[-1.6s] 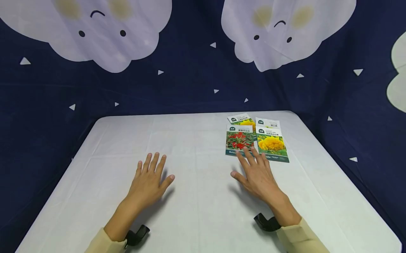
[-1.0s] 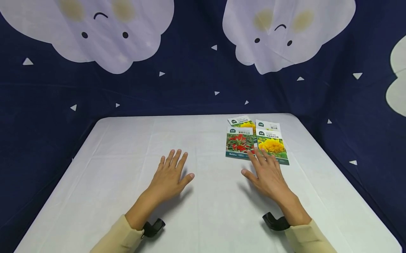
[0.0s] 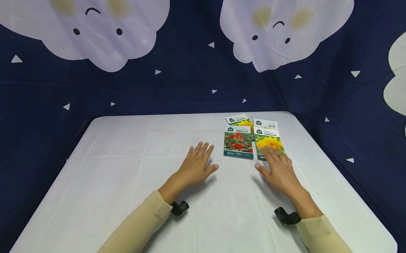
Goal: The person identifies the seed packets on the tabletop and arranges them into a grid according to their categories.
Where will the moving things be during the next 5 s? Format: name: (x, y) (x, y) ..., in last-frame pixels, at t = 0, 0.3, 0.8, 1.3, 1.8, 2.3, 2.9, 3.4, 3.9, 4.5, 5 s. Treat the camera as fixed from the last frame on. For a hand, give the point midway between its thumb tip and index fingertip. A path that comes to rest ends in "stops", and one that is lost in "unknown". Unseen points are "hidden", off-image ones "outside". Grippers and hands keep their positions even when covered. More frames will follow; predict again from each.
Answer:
red flower seed packet: (239, 142) (239, 142) (239, 142) (239, 142) (239, 142) (239, 141) (239, 142) (239, 141) (238, 145) (230, 156) (218, 165)
left hand: (216, 156) (221, 154) (230, 153) (234, 150) (237, 145) (240, 145) (241, 147) (239, 149) (237, 154) (228, 166) (214, 175)
right hand: (260, 157) (263, 155) (267, 149) (270, 145) (269, 144) (270, 146) (270, 147) (270, 150) stops

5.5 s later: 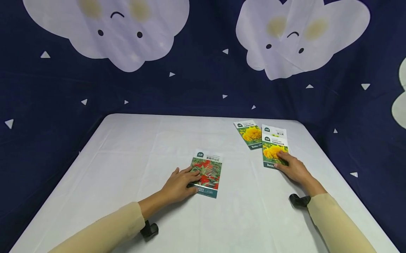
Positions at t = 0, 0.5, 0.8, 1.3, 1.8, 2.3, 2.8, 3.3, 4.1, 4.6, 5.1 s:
red flower seed packet: (205, 174) (185, 177) (178, 186) (175, 196) stops
yellow sunflower seed packet: (276, 152) (276, 152) (276, 152) (276, 152) (274, 156) (272, 160) (259, 174) (237, 187) (225, 194) stops
left hand: (200, 183) (181, 189) (174, 200) (171, 212) stops

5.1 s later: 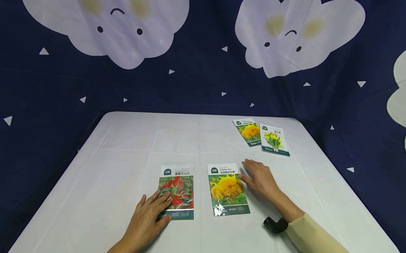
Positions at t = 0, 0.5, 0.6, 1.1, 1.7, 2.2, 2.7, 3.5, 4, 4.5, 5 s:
yellow sunflower seed packet: (249, 132) (249, 132) (249, 132) (249, 132) (249, 131) (249, 131) (244, 132) (240, 132) (238, 134) (225, 137) (209, 139)
right hand: (241, 169) (248, 144) (250, 142) (256, 137) (252, 133) (257, 137) (250, 138) (248, 136) (243, 140) (227, 144) (212, 146)

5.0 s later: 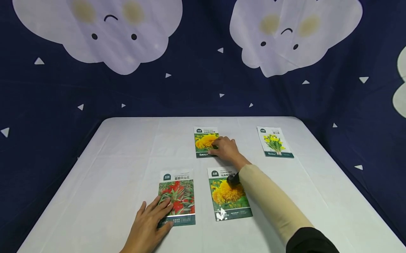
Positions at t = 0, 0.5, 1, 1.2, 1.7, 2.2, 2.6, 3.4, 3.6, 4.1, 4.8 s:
yellow sunflower seed packet: (207, 142) (194, 144) (183, 144) (181, 144) stops
right hand: (211, 148) (199, 149) (188, 152) (186, 153) (183, 152) (184, 150) (193, 145) (211, 145) (215, 143) (250, 137) (278, 142)

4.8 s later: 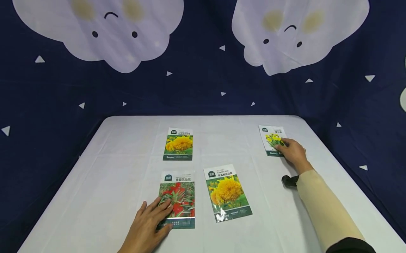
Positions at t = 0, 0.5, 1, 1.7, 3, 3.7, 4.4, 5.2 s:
white seed packet with small yellow flowers: (274, 141) (275, 141) (262, 142) (236, 144) (215, 145) stops
right hand: (280, 142) (283, 145) (270, 147) (242, 150) (219, 149) (219, 147) (226, 185) (230, 189)

